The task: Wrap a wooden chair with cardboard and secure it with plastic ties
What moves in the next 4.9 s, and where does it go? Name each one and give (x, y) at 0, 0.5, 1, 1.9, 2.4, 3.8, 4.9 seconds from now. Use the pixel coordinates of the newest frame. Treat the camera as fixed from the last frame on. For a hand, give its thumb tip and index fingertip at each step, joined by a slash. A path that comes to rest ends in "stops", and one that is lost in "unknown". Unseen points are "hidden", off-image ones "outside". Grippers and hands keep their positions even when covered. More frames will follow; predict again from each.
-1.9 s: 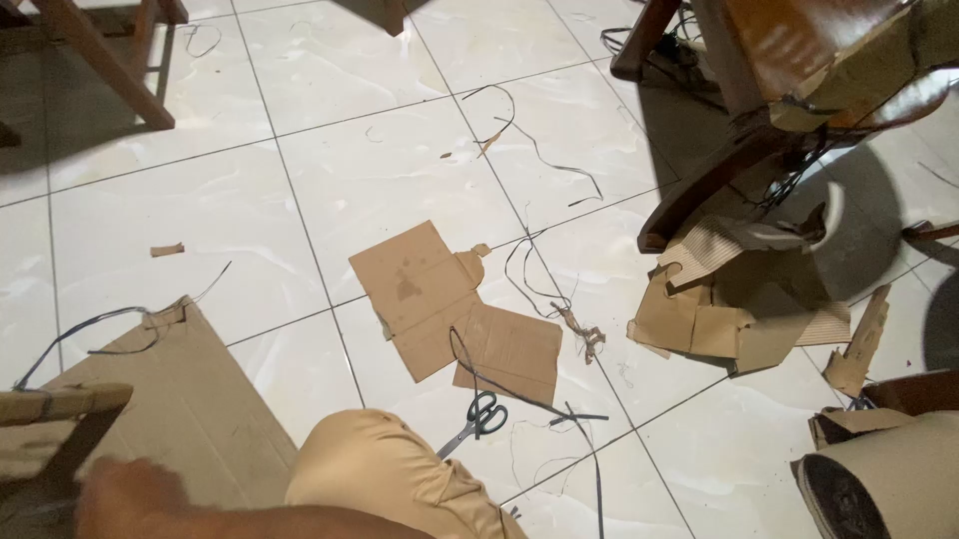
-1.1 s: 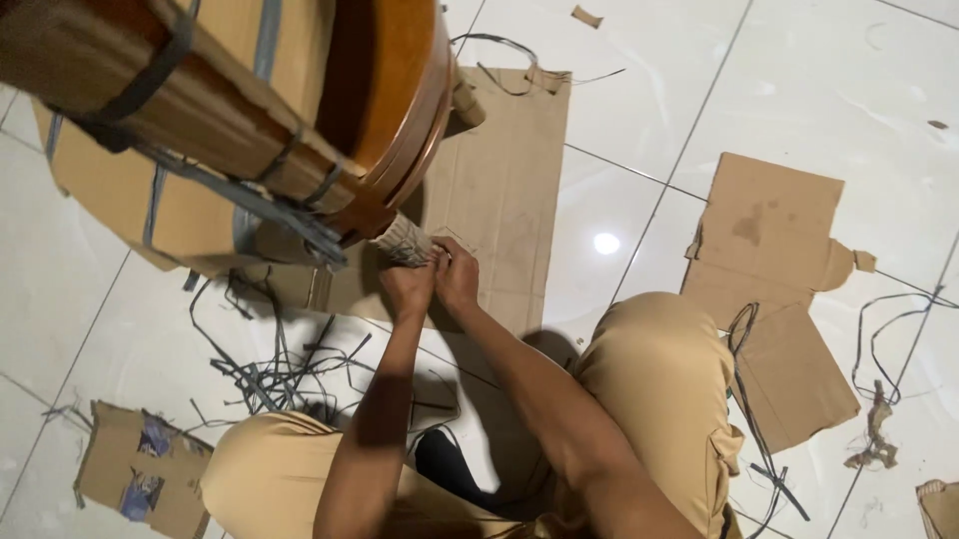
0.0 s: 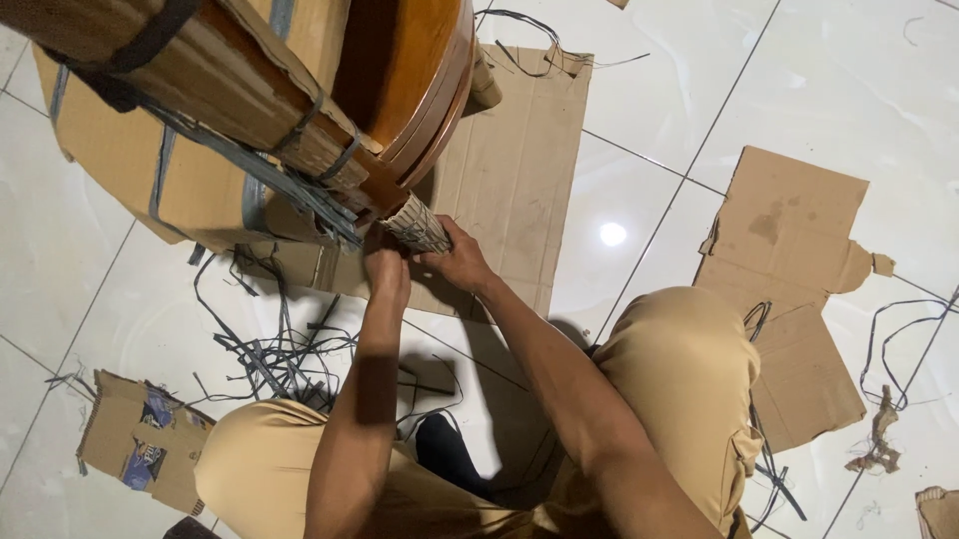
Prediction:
short gray plastic tie: (420, 240) (409, 231) (412, 236) (421, 265) (434, 237) (418, 255) (417, 262)
left hand: (391, 227)/(385, 223) (362, 240)/(373, 243) (372, 234)/(385, 233) (414, 239)/(422, 235) (356, 224)/(365, 218) (413, 238)/(416, 233) (419, 242)/(422, 236)
right hand: (415, 259)/(421, 221) (417, 251)/(443, 220) (438, 245)/(430, 257) (425, 294)/(420, 295) (467, 227)/(457, 225) (431, 261)/(424, 268) (409, 268)/(400, 278)

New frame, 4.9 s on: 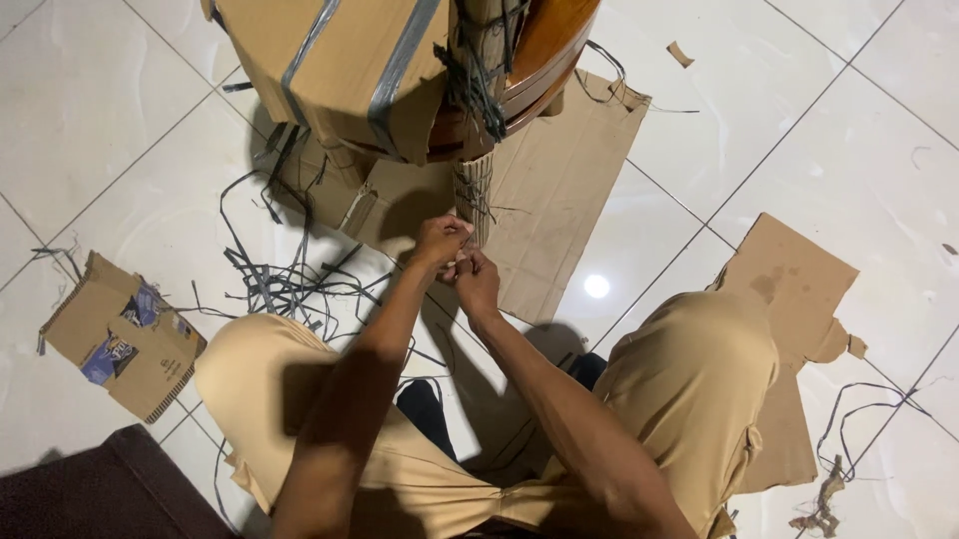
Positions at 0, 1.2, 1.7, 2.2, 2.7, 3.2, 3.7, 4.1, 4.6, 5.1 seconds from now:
short gray plastic tie: (466, 249) (470, 233) (482, 229) (474, 246) (472, 239) (489, 250) (505, 243) (496, 242) (498, 232) (493, 244)
left hand: (470, 231)/(472, 227) (467, 216)/(462, 216) (471, 231)/(466, 226) (454, 222)/(450, 220) (468, 224)/(467, 222) (494, 240)/(489, 232) (493, 230)/(490, 229) (490, 232)/(487, 226) (483, 239)/(481, 231) (489, 227)/(488, 237)
right hand: (462, 251)/(451, 258) (480, 238)/(469, 252) (484, 231)/(477, 238) (514, 237)/(509, 232) (487, 252)/(483, 243) (495, 255)/(487, 256) (509, 243)/(500, 245) (511, 242)/(499, 246) (503, 229)/(502, 239) (508, 243)/(500, 243)

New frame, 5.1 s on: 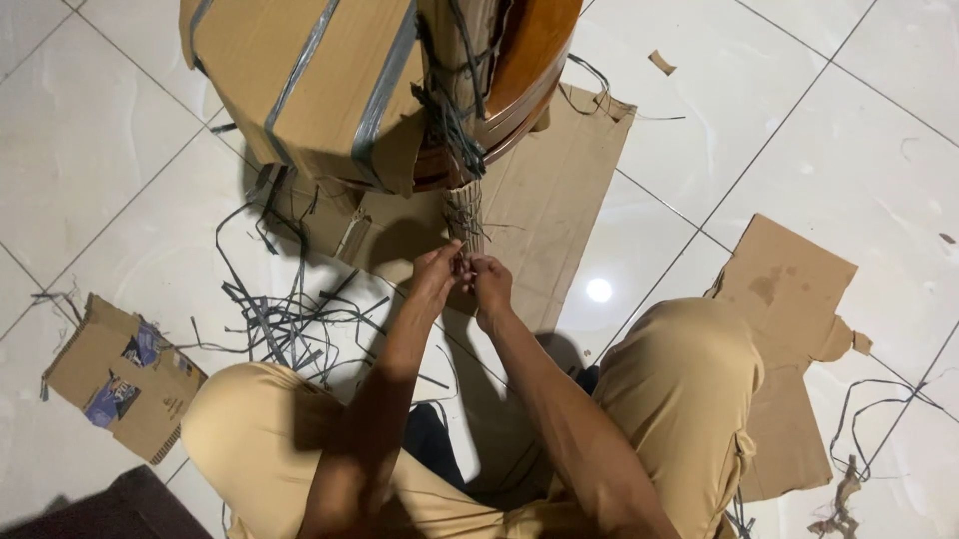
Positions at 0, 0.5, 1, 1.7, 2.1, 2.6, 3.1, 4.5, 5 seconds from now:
short gray plastic tie: (465, 259) (463, 259) (466, 263) (465, 258) (467, 250) (471, 246) (474, 231) (466, 252) (461, 257)
left hand: (460, 243)/(460, 253) (462, 259)/(460, 261) (460, 265)/(456, 265) (452, 265)/(449, 259) (444, 256)/(442, 252) (438, 253)/(437, 254) (460, 239)/(452, 245) (463, 244)/(456, 239) (465, 248)/(459, 241)
right hand: (479, 257)/(472, 258) (465, 258)/(458, 260) (470, 260)/(465, 266) (475, 254)/(480, 251) (493, 247)/(492, 251) (508, 237)/(504, 240) (504, 254)/(505, 252) (462, 260)/(455, 264) (468, 247)/(469, 245)

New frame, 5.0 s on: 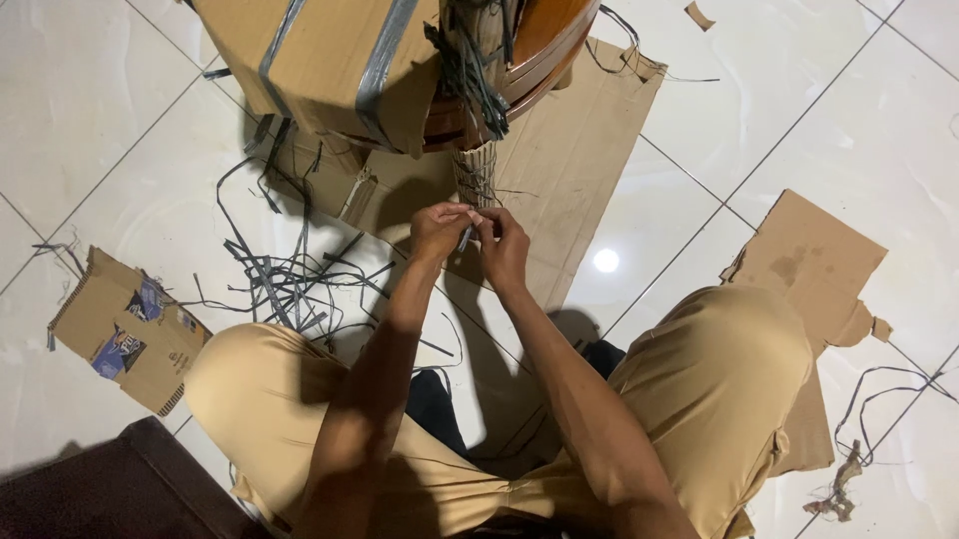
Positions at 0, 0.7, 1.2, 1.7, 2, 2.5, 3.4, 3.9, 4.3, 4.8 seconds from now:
left hand: (473, 216)/(467, 207) (475, 217)/(471, 210) (479, 220)/(475, 215) (471, 218)/(468, 216) (462, 213)/(464, 210) (456, 219)/(465, 207) (470, 222)/(470, 217) (464, 213)/(459, 211) (448, 210)/(443, 210) (468, 209)/(468, 210)
right hand: (477, 217)/(478, 214) (482, 212)/(483, 218) (484, 211)/(483, 213) (479, 218)/(472, 213) (477, 223)/(471, 214) (476, 217)/(477, 217) (484, 210)/(482, 218) (493, 214)/(488, 222) (492, 219)/(487, 221) (490, 228)/(484, 233)

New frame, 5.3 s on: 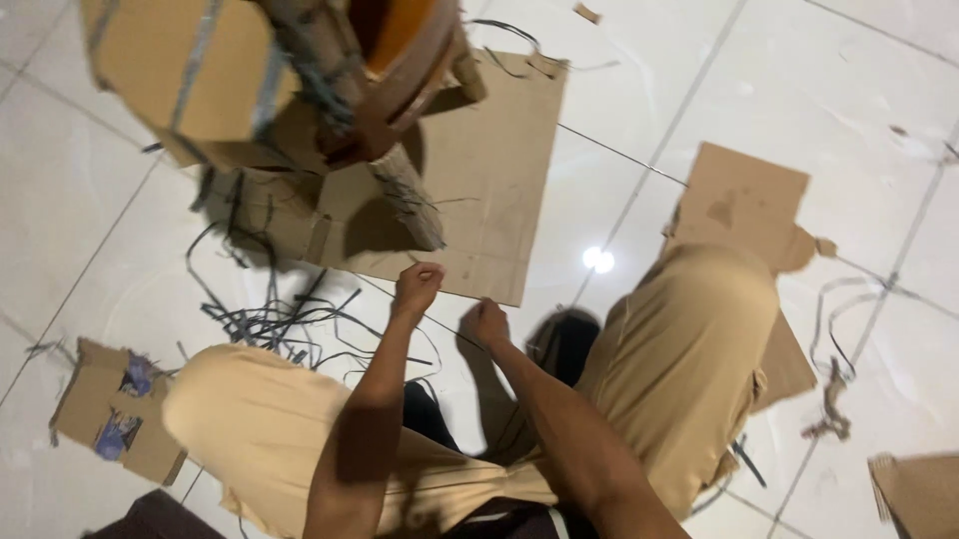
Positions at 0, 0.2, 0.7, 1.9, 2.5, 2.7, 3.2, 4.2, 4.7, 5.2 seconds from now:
thin plastic tie strand: (457, 295) (442, 294) (436, 343) (452, 322) (458, 375) stops
long dark plastic strip: hidden hidden hidden hidden hidden hidden hidden (355, 305) (254, 234) (113, 282)
left hand: (444, 272)/(442, 267) (435, 290)/(432, 284) (398, 329)/(384, 325) (445, 309)/(443, 306) (313, 322)/(283, 335) (378, 312)/(381, 303) (394, 325)/(387, 313) (387, 328)/(387, 323) (252, 267)/(250, 254) (155, 290)/(147, 271)
right hand: (472, 308)/(477, 312) (462, 291)/(460, 293) (447, 314)/(444, 313) (461, 317)/(461, 319) (447, 322)/(448, 325) (450, 321)/(450, 326) (455, 325)/(459, 328) (457, 324)/(456, 328) (456, 319)/(453, 322) (453, 316)/(449, 317)

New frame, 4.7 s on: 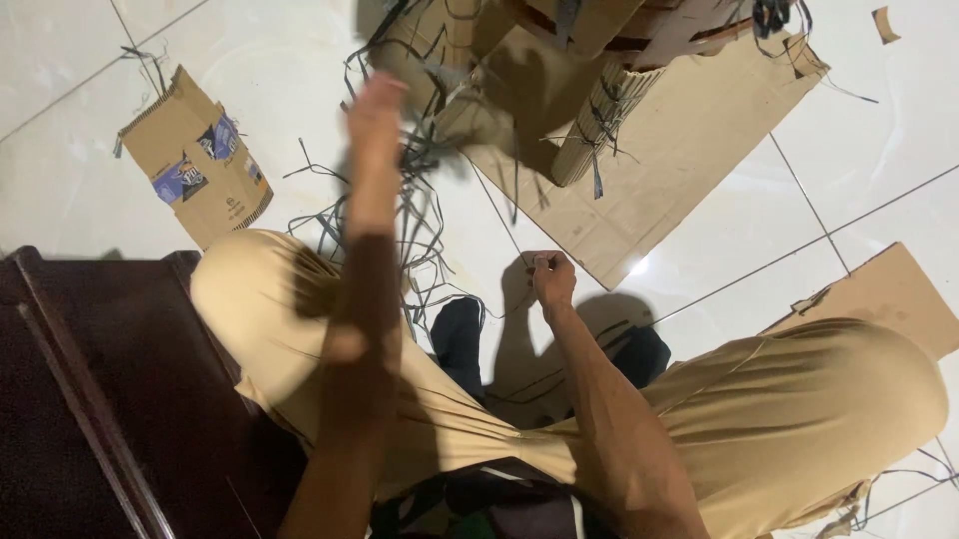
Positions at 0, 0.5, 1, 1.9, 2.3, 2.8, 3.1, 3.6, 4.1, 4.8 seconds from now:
thin plastic tie strand: (515, 308) (517, 305) (514, 299) (521, 268) (560, 263) (531, 287) (524, 186) (553, 175) (541, 195) (533, 199)
long dark plastic strip: (412, 60) (274, 33) (373, 161) hidden hidden hidden hidden hidden hidden hidden
curved black plastic strip: hidden (537, 130) (537, 130) (537, 130) (592, 213) (652, 215) (652, 98) hidden hidden hidden
left hand: (394, 96)/(396, 80) (312, 70)/(309, 41) (387, 145)/(344, 158) (542, 224)/(526, 201) (571, 294)/(569, 280) (546, 231)/(552, 220) (528, 160)/(523, 172) (531, 160)/(528, 168) (542, 184)/(540, 184) (552, 176)/(548, 177)
right hand: (541, 259)/(534, 259) (542, 255)/(536, 253) (532, 246)/(527, 246) (570, 248)/(568, 253) (579, 226)/(570, 229) (674, 219)/(662, 217) (622, 156)/(610, 141) (605, 165)/(599, 170) (565, 202)/(562, 199) (553, 196)/(544, 198)

